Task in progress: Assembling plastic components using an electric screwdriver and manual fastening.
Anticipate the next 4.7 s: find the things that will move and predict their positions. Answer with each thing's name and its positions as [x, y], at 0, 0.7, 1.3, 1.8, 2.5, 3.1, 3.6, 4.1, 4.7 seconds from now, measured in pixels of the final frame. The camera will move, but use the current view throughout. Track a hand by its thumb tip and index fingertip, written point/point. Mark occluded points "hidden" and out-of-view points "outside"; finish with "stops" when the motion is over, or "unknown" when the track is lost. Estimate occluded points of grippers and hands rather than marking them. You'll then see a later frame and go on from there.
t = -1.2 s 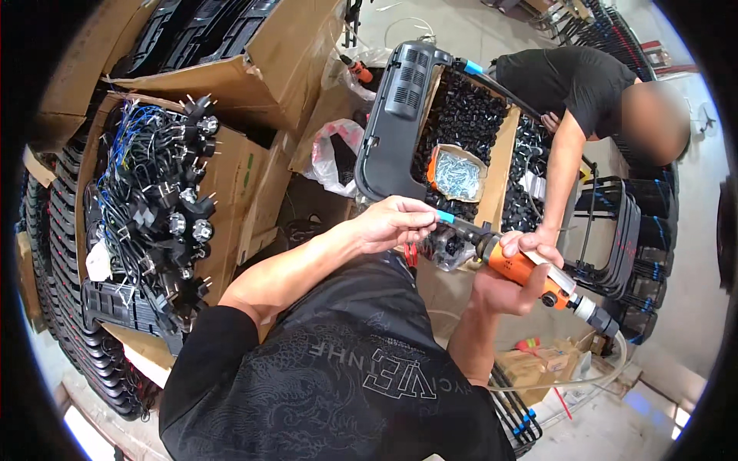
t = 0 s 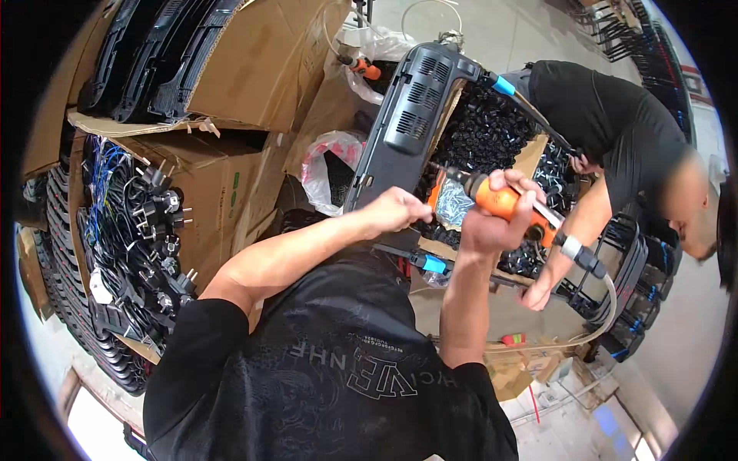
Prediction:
orange power screwdriver: [515, 210] [462, 137] [420, 134] [413, 121] [479, 241] [485, 303] [454, 299] [440, 289] [441, 290]
left hand: [428, 204]/[431, 214] [411, 241]/[410, 240] [379, 206]/[388, 212] [335, 179]/[349, 173] [366, 191]/[374, 193] [406, 238]/[410, 249] [368, 266]/[378, 263] [366, 263]/[376, 263] [372, 253]/[378, 255]
right hand: [533, 197]/[526, 182] [447, 112]/[448, 105] [393, 115]/[400, 106] [383, 106]/[389, 101] [488, 232]/[478, 209] [493, 301]/[491, 280] [435, 283]/[442, 272] [416, 273]/[423, 267] [414, 275]/[422, 264]

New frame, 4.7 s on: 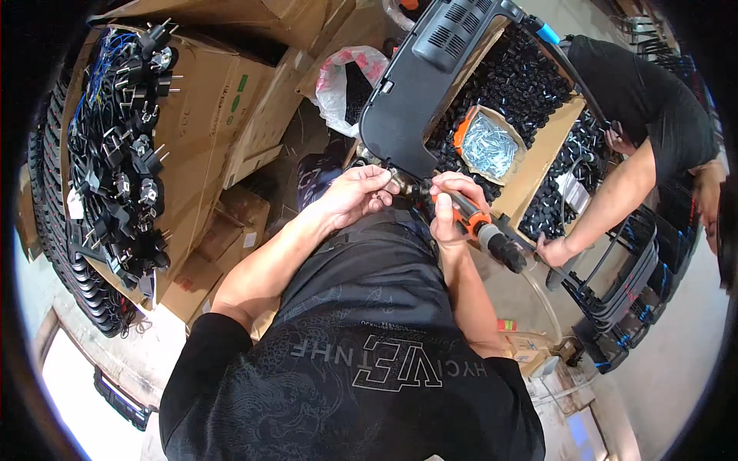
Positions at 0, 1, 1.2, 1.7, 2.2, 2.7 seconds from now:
orange power screwdriver: [470, 218] [476, 212] [472, 209] [457, 197] [426, 197] [426, 196]
left hand: [387, 171]/[394, 176] [388, 161]/[393, 174] [384, 156]/[390, 171] [365, 158]/[382, 174] [354, 177]/[367, 183] [346, 161]/[361, 168]
right hand: [440, 193]/[450, 181] [471, 202]/[465, 174] [472, 201]/[464, 174] [442, 178]/[443, 160] [393, 176]/[403, 163] [387, 181]/[400, 164]

